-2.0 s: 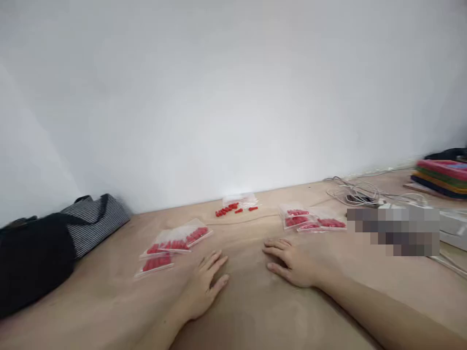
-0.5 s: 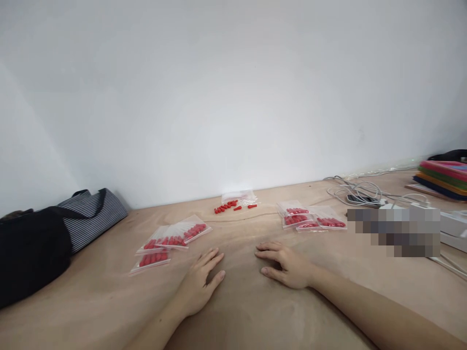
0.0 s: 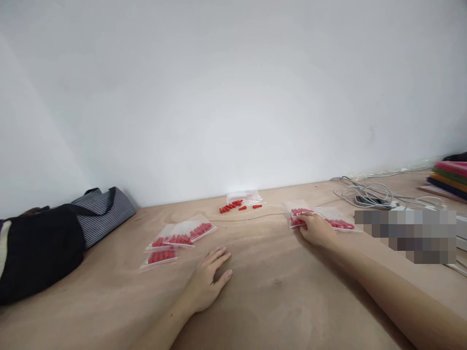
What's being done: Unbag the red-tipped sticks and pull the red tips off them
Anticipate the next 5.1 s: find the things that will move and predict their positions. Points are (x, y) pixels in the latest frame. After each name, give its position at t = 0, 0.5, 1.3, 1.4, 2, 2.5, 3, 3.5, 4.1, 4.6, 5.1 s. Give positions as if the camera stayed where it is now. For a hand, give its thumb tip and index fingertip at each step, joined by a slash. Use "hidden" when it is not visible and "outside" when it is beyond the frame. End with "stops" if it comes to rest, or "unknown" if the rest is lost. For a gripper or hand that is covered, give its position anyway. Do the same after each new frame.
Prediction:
clear zip bag: (299, 220) (300, 215) (242, 261) (241, 261) (236, 260) (238, 260) (232, 274) (230, 283) (231, 281) stops
left hand: (233, 272)/(234, 255) (232, 272)/(234, 256) (239, 276)/(241, 253) (239, 272)/(241, 254) (243, 273)/(244, 256) (241, 272)/(245, 253) (245, 252)/(255, 244) (243, 252)/(248, 257) stops
right hand: (303, 227)/(296, 221) (307, 212)/(303, 212) (258, 250)/(255, 245) (256, 250)/(258, 242) (254, 262)/(252, 250) (253, 257)/(255, 245) (254, 263)/(254, 243) (251, 260)/(245, 257) (250, 263)/(244, 257) (243, 258)/(247, 264) (247, 257)/(253, 264)

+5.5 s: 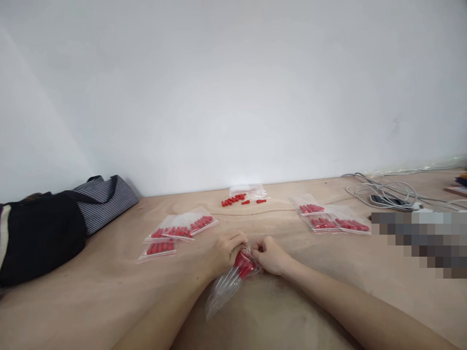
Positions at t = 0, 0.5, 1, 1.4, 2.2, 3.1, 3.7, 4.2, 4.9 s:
clear zip bag: (231, 278) (240, 265) (238, 261) (237, 260) (237, 261) (231, 255) (226, 252) (220, 247) (221, 247)
bunch of red-tipped sticks: hidden hidden hidden hidden (245, 259) (258, 241) (266, 243) (278, 226) (278, 228)
pair of red-tipped sticks: hidden hidden hidden hidden hidden (230, 250) (224, 248) (218, 245) (219, 245)
left hand: (243, 244)/(248, 252) (237, 285)/(238, 248) (236, 275)/(239, 247) (234, 273)/(239, 250) (233, 270)/(238, 251) (223, 263)/(229, 246) (218, 260)/(223, 244) (214, 256)/(218, 242) (215, 256)/(219, 242)
right hand: (252, 255)/(255, 263) (257, 257)/(258, 258) (253, 276)/(255, 259) (250, 279)/(253, 260) (254, 273)/(256, 263) (266, 248)/(267, 243) (268, 248)/(270, 247) (280, 228)/(278, 226) (270, 233)/(273, 232)

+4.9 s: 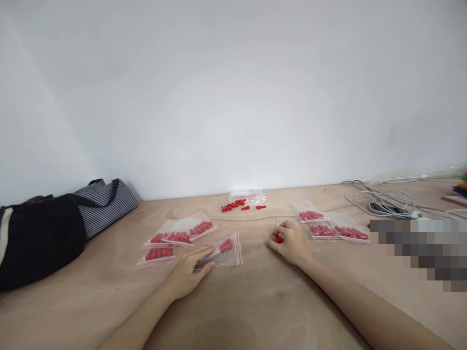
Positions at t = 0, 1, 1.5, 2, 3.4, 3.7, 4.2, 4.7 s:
clear zip bag: (220, 254) (233, 264) (234, 266) (235, 268) (224, 255) (223, 254) (222, 255) (202, 251)
pair of red-tipped sticks: (218, 251) (230, 259) (233, 263) (236, 266) (268, 236) stops
left hand: (214, 262)/(218, 248) (222, 268)/(229, 256) (227, 274)/(235, 258) (228, 275)/(235, 258) (216, 264)/(219, 248) (216, 262)/(219, 249) (217, 268)/(223, 270) (189, 249)/(197, 250)
right hand: (270, 240)/(273, 239) (259, 256)/(253, 257) (247, 269)/(246, 256) (247, 267)/(248, 259) (280, 242)/(275, 243) (273, 234)/(277, 237) (267, 235)/(276, 237) (287, 247)/(287, 250)

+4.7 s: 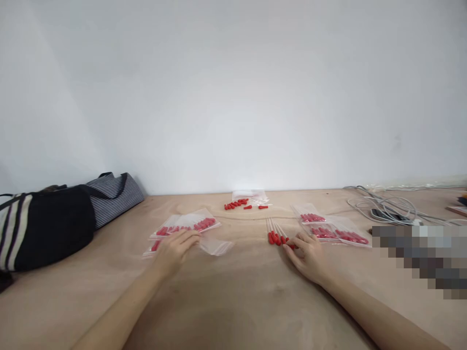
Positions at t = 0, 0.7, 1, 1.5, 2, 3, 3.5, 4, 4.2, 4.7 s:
clear zip bag: (207, 244) (177, 259) stops
clear zip bag: (202, 222) (204, 221) (205, 219) (236, 242) (229, 247) (227, 248) (227, 248) (228, 247) stops
left hand: (193, 242)/(200, 244) (198, 235)/(202, 231) (207, 225)/(213, 226) (244, 256)/(244, 267) (249, 259)/(245, 265) (254, 260)/(245, 261) (254, 251)/(246, 256) (252, 247)/(245, 254) (249, 246)/(245, 253) (246, 244)/(243, 246)
right hand: (287, 247)/(287, 250) (295, 236)/(295, 241) (292, 237)/(292, 242) (265, 259)/(261, 262) (249, 250)/(250, 256) (249, 252)/(249, 257) (247, 245)/(247, 255) (248, 249)/(247, 253) (248, 250)/(248, 256) (250, 251)/(251, 250)

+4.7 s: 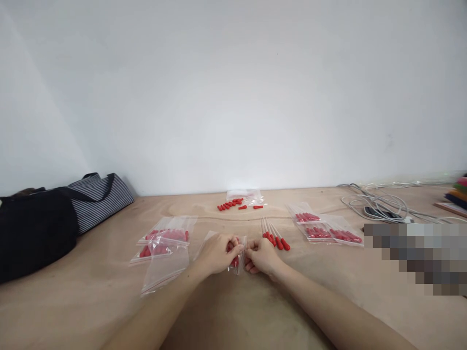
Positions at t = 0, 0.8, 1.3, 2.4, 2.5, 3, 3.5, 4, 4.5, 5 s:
clear zip bag: (223, 250) (220, 253) (225, 251) (225, 251) (225, 251) (225, 251) (226, 252) (233, 252) stops
bunch of red-tipped sticks: hidden hidden hidden hidden hidden (234, 255) (236, 255) (247, 255) (248, 257) (275, 254)
left hand: (240, 248)/(237, 250) (227, 266)/(230, 244) (222, 262)/(230, 249) (220, 259)/(227, 255) (219, 259)/(227, 254) (219, 259)/(227, 255) (219, 260)/(227, 254) (217, 257)/(227, 253) stops
right hand: (244, 254)/(245, 253) (234, 273)/(238, 256) (242, 264)/(242, 253) (239, 265)/(240, 252) (239, 264)/(240, 255) (238, 263)/(237, 258) (239, 263)/(238, 259) (254, 257)/(258, 248) (250, 265)/(252, 260) (286, 257)/(286, 259)

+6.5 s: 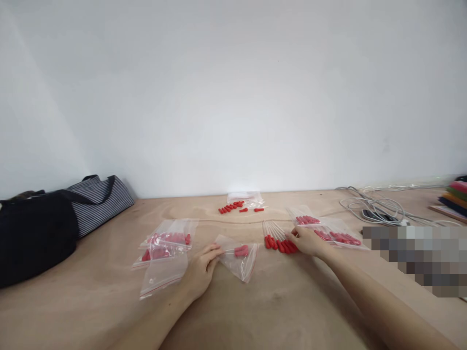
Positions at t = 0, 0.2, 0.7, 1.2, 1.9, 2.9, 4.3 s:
clear zip bag: (236, 256) (237, 256) (235, 254) (235, 255) (237, 259) (237, 258) (171, 238)
pair of red-tipped sticks: (233, 252) (234, 252) (234, 252) (234, 258) (251, 266) (291, 230) (293, 238)
left hand: (217, 257)/(226, 254) (219, 257)/(225, 258) (219, 258)/(221, 263) (222, 256)/(228, 256) (223, 261)/(227, 255) (223, 261)/(227, 257) (168, 245)/(162, 245)
right hand: (287, 233)/(291, 241) (280, 237)/(279, 240) (249, 258)/(247, 254) (239, 267)/(247, 259) (263, 277)/(262, 271) (293, 234)/(298, 243) (261, 261)/(262, 265)

